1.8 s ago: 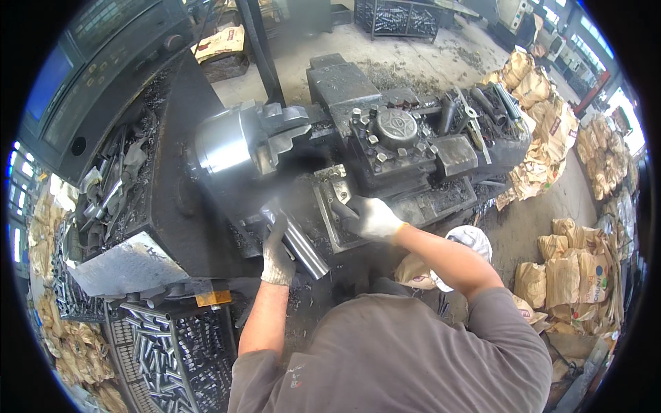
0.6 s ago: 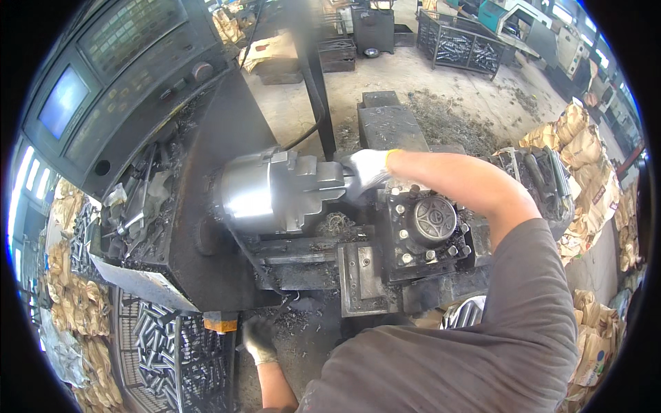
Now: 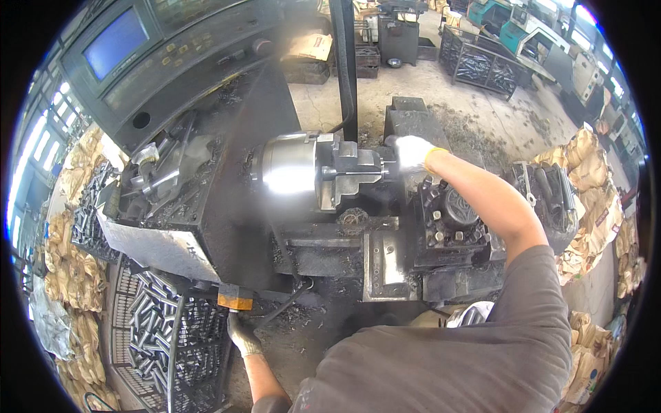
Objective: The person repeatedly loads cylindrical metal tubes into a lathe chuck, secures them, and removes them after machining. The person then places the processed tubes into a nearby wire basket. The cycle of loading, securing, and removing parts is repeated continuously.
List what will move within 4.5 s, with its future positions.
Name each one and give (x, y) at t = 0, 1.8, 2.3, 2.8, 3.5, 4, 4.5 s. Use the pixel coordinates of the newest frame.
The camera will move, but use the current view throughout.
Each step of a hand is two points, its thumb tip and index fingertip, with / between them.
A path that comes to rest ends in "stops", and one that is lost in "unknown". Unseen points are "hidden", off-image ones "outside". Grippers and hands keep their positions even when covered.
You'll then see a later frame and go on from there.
flared steel tube: hidden hidden hidden hidden (190, 392) outside outside
left hand: (230, 309)/(236, 313) outside outside outside (175, 411)/(177, 410) outside outside
right hand: (396, 168)/(396, 154) outside outside outside (195, 388)/(196, 387) (174, 402)/(180, 402) (183, 390)/(183, 387)

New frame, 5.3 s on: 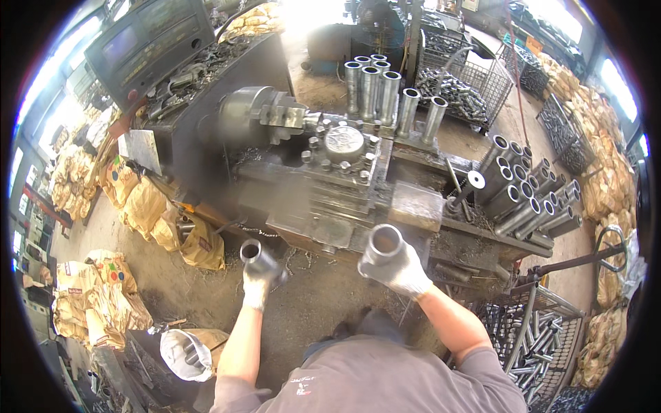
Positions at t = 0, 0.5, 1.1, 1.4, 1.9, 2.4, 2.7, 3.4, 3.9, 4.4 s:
flared steel tube: (308, 121) (308, 121) (308, 121) (308, 121) (322, 128) (336, 120) (273, 112) (272, 234) (430, 171) (362, 156)
flared steel tube: (258, 260) (290, 187) (290, 181) (290, 181) (290, 181) (290, 181) (290, 181) (290, 181) (289, 173) (239, 184)
flared steel tube: (382, 251) (339, 226) (337, 215) stops
split sleeve half: hidden hidden hidden hidden hidden (347, 127) (288, 125) (257, 229) (277, 216) (233, 190)
split sleeve half: hidden hidden hidden hidden hidden (344, 115) (289, 109) (269, 196) (269, 196) (272, 213)
left hand: (281, 269)/(264, 259) (306, 202)/(301, 188) (262, 121)/(261, 91) (259, 122)/(263, 90) (259, 107)/(258, 84) (261, 106)/(259, 84) (261, 139)/(256, 111) (252, 208)/(262, 213) (303, 188)/(295, 165) (221, 164)/(248, 166)
right hand: (364, 265)/(370, 238) (324, 233)/(337, 212) (325, 146)/(338, 138) (330, 101)/(338, 95) (320, 141)/(327, 136) (362, 127)/(365, 121) (298, 140)/(303, 109) (276, 259)/(282, 247) (409, 186)/(431, 180) (272, 231)/(284, 220)

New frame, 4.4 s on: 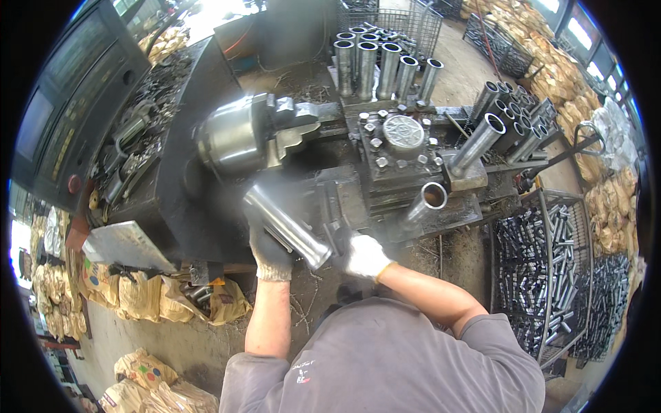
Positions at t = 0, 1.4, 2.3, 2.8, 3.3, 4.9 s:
flared steel tube: (475, 146) (475, 146) (475, 146) (475, 146) (463, 132) outside
flared steel tube: (288, 226) (327, 123) (321, 118) (321, 118) (321, 118) hidden
left hand: (245, 213)/(277, 200) (231, 298)/(240, 293) (155, 264)/(139, 261) (113, 162)/(96, 150) (311, 359)/(315, 358) (505, 404)/(499, 405)
right hand: (339, 255)/(342, 237) (343, 140)/(338, 126) (420, 112)/(411, 76) (536, 190)/(538, 172) (460, 127)/(467, 129) unknown

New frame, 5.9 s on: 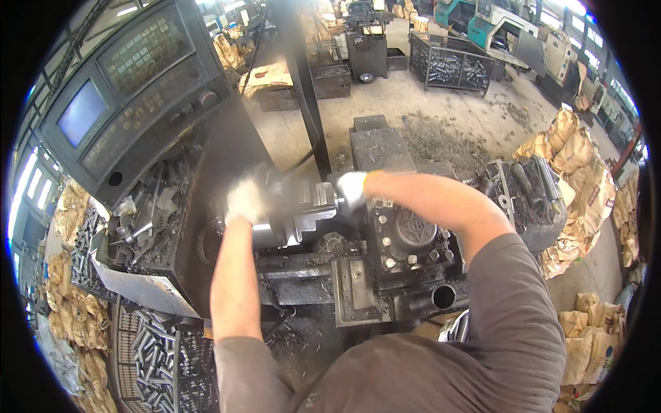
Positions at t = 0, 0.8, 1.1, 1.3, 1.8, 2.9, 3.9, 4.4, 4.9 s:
flared steel tube: (333, 194) (406, 118) (334, 264) (340, 304) (456, 356) hidden hidden hidden hidden
flared steel tube: (432, 300) (432, 300) (432, 300) (432, 300) (432, 300) (310, 316) (367, 180) (348, 200) (345, 200)
split sleeve half: hidden (415, 132) (342, 272) (345, 312) (321, 324) (305, 311) (371, 186) (350, 206) (344, 207)
split sleeve half: hidden (423, 126) (349, 254) (360, 304) (355, 303) (356, 285) (367, 174) (349, 194) (343, 195)
left hand: (278, 202)/(264, 168) (267, 207)/(253, 177) (341, 291)/(329, 250) (349, 296)/(350, 288) (309, 300)/(332, 303) (297, 282)/(313, 283) (297, 205)/(309, 195) (278, 313)/(285, 309) (223, 349)/(235, 347)
right hand: (348, 212)/(349, 199) (412, 152)/(424, 122) (365, 281)/(366, 226) (366, 336)/(374, 297) (460, 378)/(461, 374) (356, 292)/(362, 287) (394, 175)/(382, 164) (369, 217)/(362, 196) (368, 214)/(375, 199)

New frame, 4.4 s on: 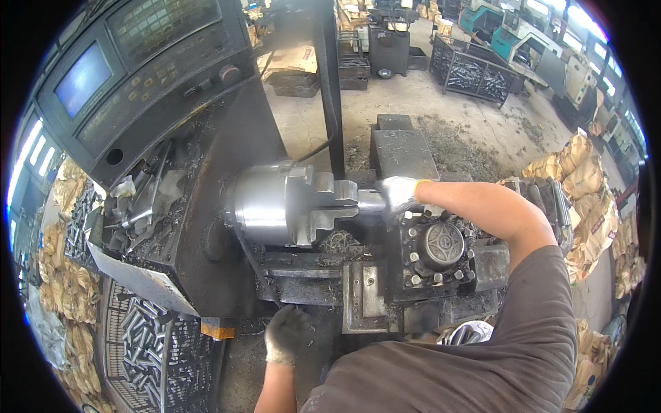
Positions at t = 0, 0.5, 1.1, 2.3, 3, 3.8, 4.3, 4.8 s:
flared steel tube: (370, 200) (364, 199) (355, 209) hidden hidden hidden hidden hidden
left hand: (282, 311)/(289, 308) (217, 341)/(230, 340) (212, 340)/(215, 337) outside outside outside outside outside
right hand: (389, 221)/(383, 198) (388, 218)/(395, 202) (377, 210)/(376, 199) outside/(283, 410) outside unknown

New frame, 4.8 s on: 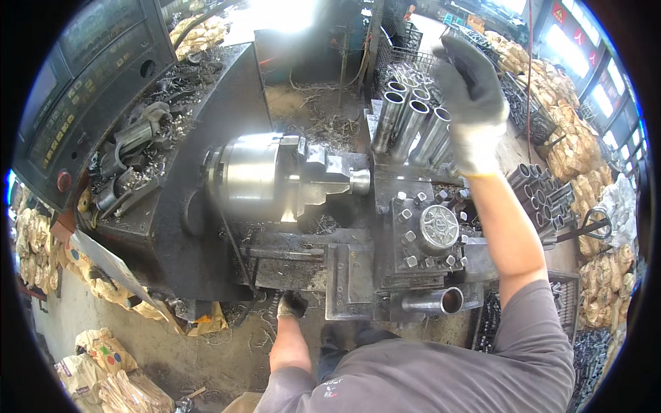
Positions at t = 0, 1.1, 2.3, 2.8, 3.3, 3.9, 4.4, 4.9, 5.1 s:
flared steel tube: (357, 182) (434, 151) (369, 321) (453, 314) (442, 309) stops
flared steel tube: (432, 301) (432, 301) (432, 301) (404, 312) (312, 324) (346, 291) (394, 173) (363, 174) (369, 167)
split sleeve half: hidden (429, 166) (325, 309) (356, 313) (296, 319) (331, 282) hidden hidden hidden
split sleeve half: hidden (429, 157) (338, 270) (344, 286) (350, 302) (344, 273) hidden hidden hidden
left hand: (292, 292)/(299, 293) (284, 176)/(270, 146) (315, 281)/(336, 283) (398, 317)/(385, 289) (269, 292)/(308, 294) (289, 267)/(326, 249) (307, 261)/(309, 252) (191, 321)/(206, 320) (184, 307)/(196, 315)
right hand: (446, 67)/(439, 51) (430, 181)/(433, 153) (366, 345)/(361, 323) (419, 325)/(425, 294) (357, 342)/(359, 326) (325, 310)/(342, 290) (418, 175)/(412, 162) (373, 200)/(372, 185) (363, 194)/(367, 186)

